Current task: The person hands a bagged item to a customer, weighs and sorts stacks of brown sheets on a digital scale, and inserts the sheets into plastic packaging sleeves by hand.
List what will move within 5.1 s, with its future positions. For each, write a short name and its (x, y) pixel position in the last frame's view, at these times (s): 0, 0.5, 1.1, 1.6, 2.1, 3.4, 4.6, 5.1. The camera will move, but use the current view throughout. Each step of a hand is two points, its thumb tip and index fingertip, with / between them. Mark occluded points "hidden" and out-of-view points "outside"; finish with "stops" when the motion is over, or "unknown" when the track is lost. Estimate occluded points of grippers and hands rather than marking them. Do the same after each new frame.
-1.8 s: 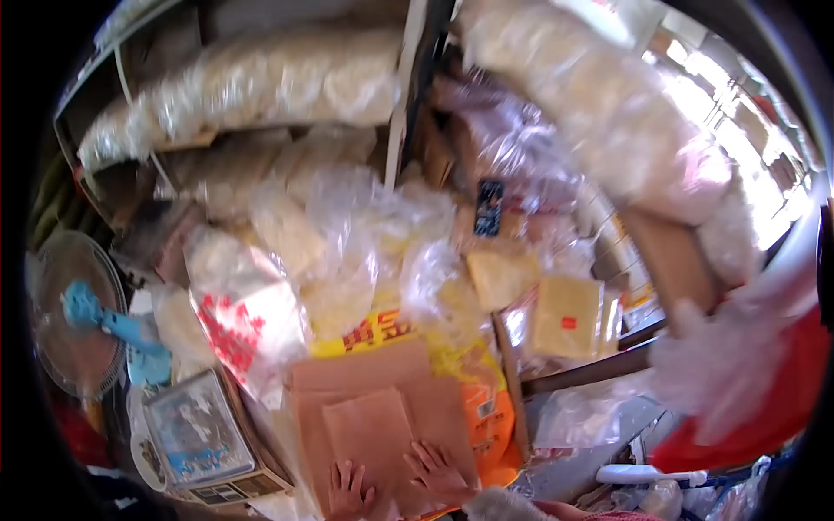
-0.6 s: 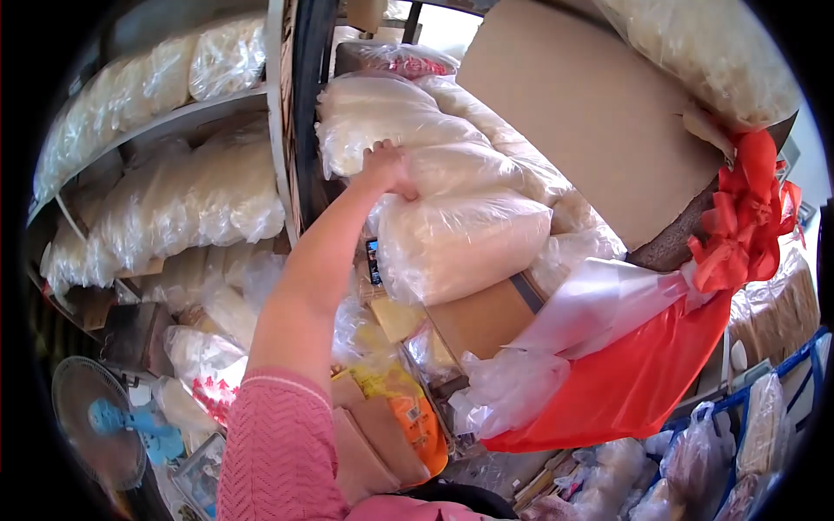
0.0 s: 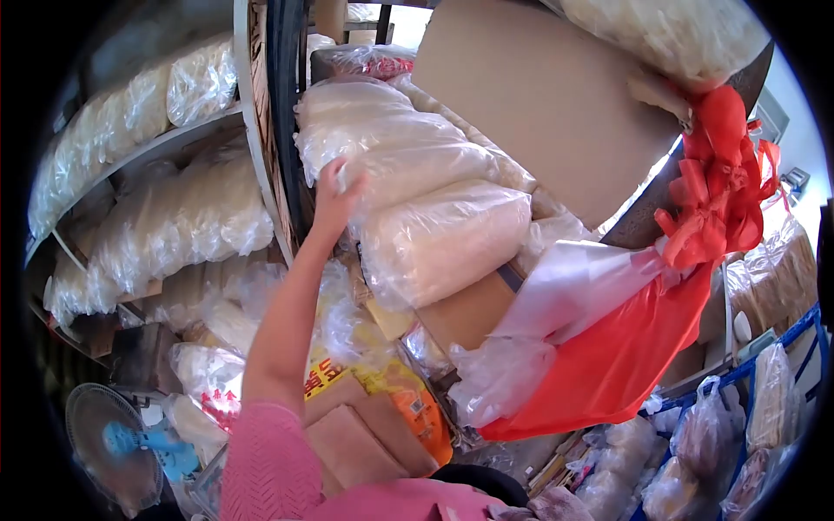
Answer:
clear bag of pale noodles: (446, 242) (446, 242) (466, 245) (440, 252) (573, 484) (675, 306) (678, 232) (674, 215)
left hand: (372, 185)/(353, 165) (376, 260)/(348, 228) (430, 305)/(400, 259) (388, 304)/(380, 296) (590, 466)/(588, 441) (689, 285)/(688, 289) (589, 305)/(589, 310) (646, 305)/(644, 307)
right hand: (545, 495)/(542, 494) (550, 508)/(547, 507) (545, 506)/(542, 505) (541, 499)/(537, 497) (585, 482)/(581, 481) (692, 281)/(691, 282) (698, 209)/(699, 208) (676, 216)/(677, 215)

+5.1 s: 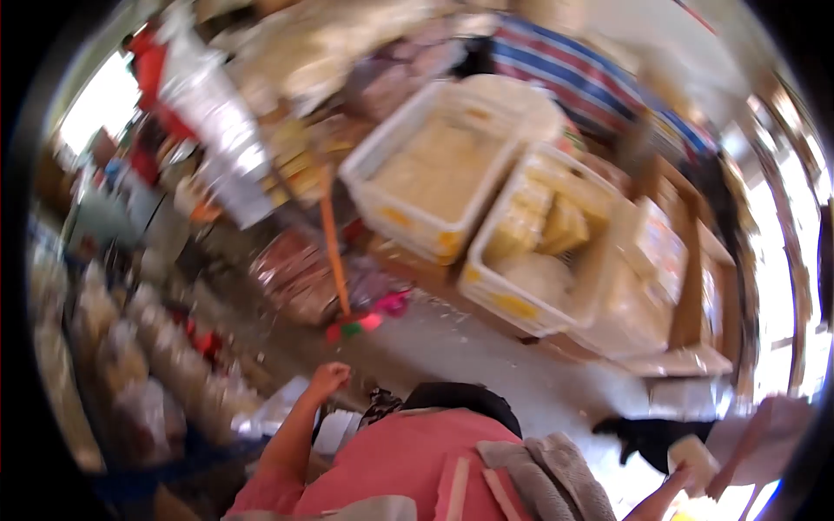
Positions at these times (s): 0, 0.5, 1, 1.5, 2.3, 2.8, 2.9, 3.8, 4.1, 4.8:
clear plastic sleeve with red print: (224, 115) (224, 115) (224, 115) (224, 115) (224, 115) (224, 115) (224, 115) (229, 117) (230, 118) (178, 151)
right hand: (686, 465)/(690, 465) (422, 340)/(424, 338) (347, 257)/(347, 258) (243, 266)/(249, 268) (111, 128)/(109, 132) (199, 191)/(201, 194) (202, 222)/(207, 226) (230, 256)/(236, 259) (233, 251)/(238, 253) (189, 215)/(191, 216)

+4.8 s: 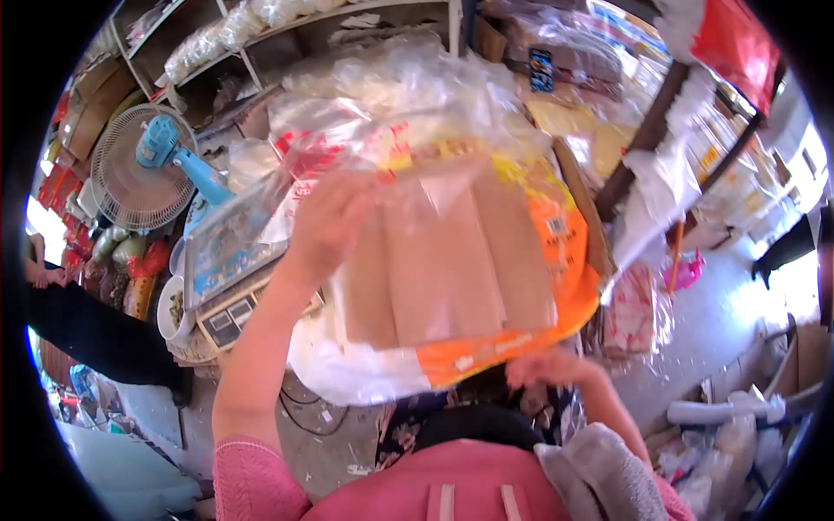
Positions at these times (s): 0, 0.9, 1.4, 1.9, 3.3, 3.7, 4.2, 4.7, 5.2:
clear plastic sleeve with red print: (378, 195) (411, 280) (430, 265) (426, 249) (401, 220) (343, 145) (412, 199) (432, 201) (437, 192)
small folded stack of brown sheets: (443, 274) (443, 274) (443, 274) (443, 274) (471, 305) (552, 305) (531, 324) (497, 339) (505, 324)
left hand: (366, 211)/(372, 195) (386, 330)/(399, 321) (457, 362)/(452, 344) (392, 293)/(406, 285) (318, 219)/(318, 218) (419, 190)/(437, 164) (444, 219)/(446, 218) (471, 237)/(468, 235) (475, 238)/(480, 231)
right hand: (526, 378)/(513, 380) (493, 330)/(492, 330) (488, 316)/(486, 321) (443, 332)/(436, 332) (510, 300)/(507, 273) (600, 324)/(605, 281) (570, 340)/(579, 293) (533, 342)/(538, 296) (541, 321)/(537, 278)

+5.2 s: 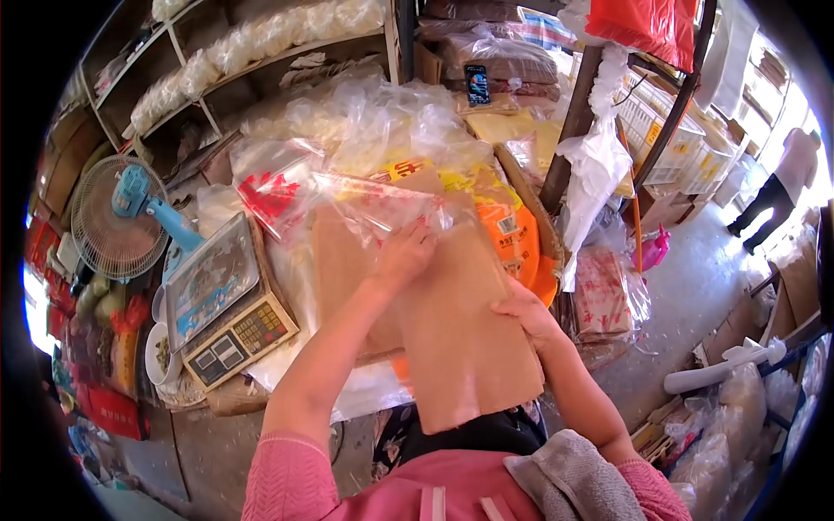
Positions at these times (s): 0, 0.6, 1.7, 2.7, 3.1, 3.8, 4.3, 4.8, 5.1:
clear plastic sleeve with red print: (384, 208) (389, 218) (408, 252) (437, 253) (423, 262) (412, 268) (433, 264) (440, 261) (459, 220)
small folded stack of brown sheets: (467, 319) (447, 339) (426, 327) (443, 314) (449, 316) (417, 271) (432, 259) (436, 254) (447, 210)
large stack of brown sheets: (349, 274) (349, 274) (349, 274) (349, 274) (349, 274) (362, 298) (355, 275) (344, 269) (321, 214)
left hand: (425, 245)/(429, 238) (434, 271)/(436, 265) (404, 370)/(404, 342) (425, 350)/(422, 332) (417, 371)/(424, 368) (334, 293)/(314, 276) (330, 274)/(325, 263) (328, 257)/(319, 242) (260, 207)/(242, 189)
right hand: (495, 307)/(486, 270) (479, 314)/(473, 281) (498, 300)/(508, 273) (490, 376)/(482, 356) (486, 372)/(486, 355) (455, 317)/(451, 319) (470, 310)/(464, 302) (467, 286)/(463, 272) (450, 298)/(447, 244)

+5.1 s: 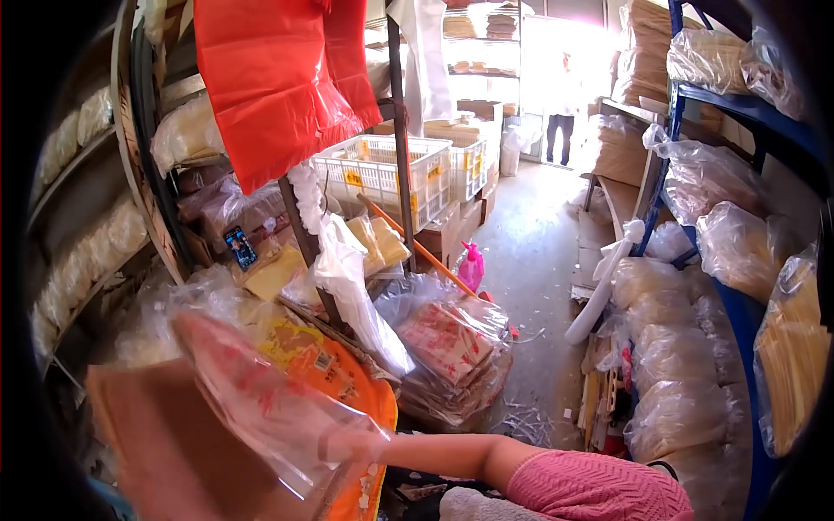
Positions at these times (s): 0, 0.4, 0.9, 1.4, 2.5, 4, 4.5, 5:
clear plastic sleeve with red print: (267, 397) (276, 441) (252, 444) (219, 447) (219, 447) (246, 469) (220, 447) (228, 444)
small folded stack of brown sheets: (261, 391) (274, 439) (267, 448) (259, 461) (259, 461) (259, 461) (227, 443) (232, 441)
large stack of brown sheets: (182, 449) (120, 431) (222, 423) (246, 426) (337, 394) (377, 462) (357, 454) (368, 490)
left hand: (144, 465)/(126, 454) (127, 466)/(105, 445) (130, 472)/(110, 439) (261, 445)/(233, 429) (299, 504)/(256, 483) (273, 472)/(271, 472) (242, 454)/(239, 454) (254, 462)/(249, 460)
right hand: (302, 459)/(268, 425) (355, 486)/(334, 488) (326, 374)/(300, 356) (262, 436)/(246, 408) (364, 353)/(350, 343) (365, 420)/(348, 411) (363, 411)/(345, 389) (349, 462)/(335, 463)

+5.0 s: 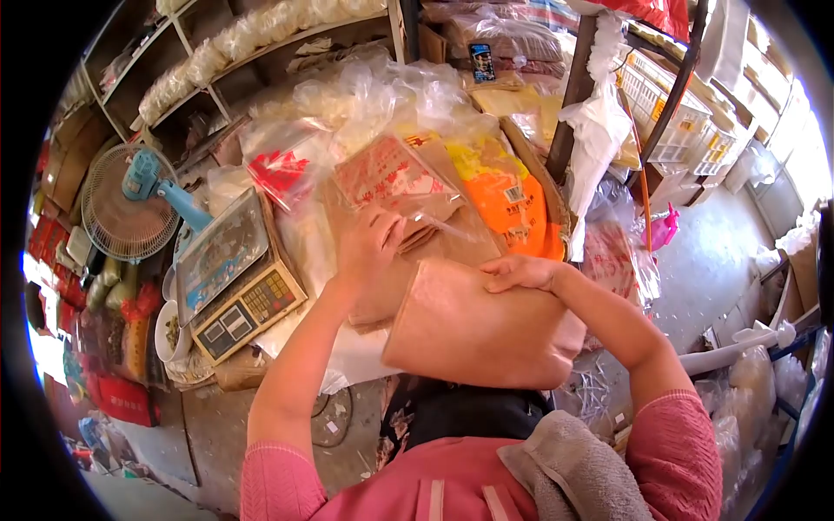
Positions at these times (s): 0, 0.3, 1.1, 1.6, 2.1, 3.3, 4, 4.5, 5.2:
clear plastic sleeve with red print: (395, 189) (389, 174) (389, 176) (390, 176) (386, 173) (393, 195) (391, 210) (386, 210) (383, 201)
large stack of brown sheets: (482, 326) (493, 267) (458, 282) (442, 297) (446, 288) (429, 280) (432, 260) (434, 266) (401, 222)
left hand: (400, 224)/(397, 220) (389, 232)/(388, 227) (405, 229)/(402, 224) (395, 206)/(397, 200) (416, 194)/(411, 194) (370, 284)/(365, 272) (425, 307)/(421, 296) (423, 292)/(414, 265) (448, 266)/(447, 247)
right hand: (491, 287)/(469, 281) (525, 227)/(511, 221) (483, 242)/(477, 223) (456, 266)/(443, 225) (459, 252)/(448, 216) (449, 230)/(447, 236) (519, 269)/(475, 270) (477, 319)/(470, 303) (443, 239)/(428, 237)

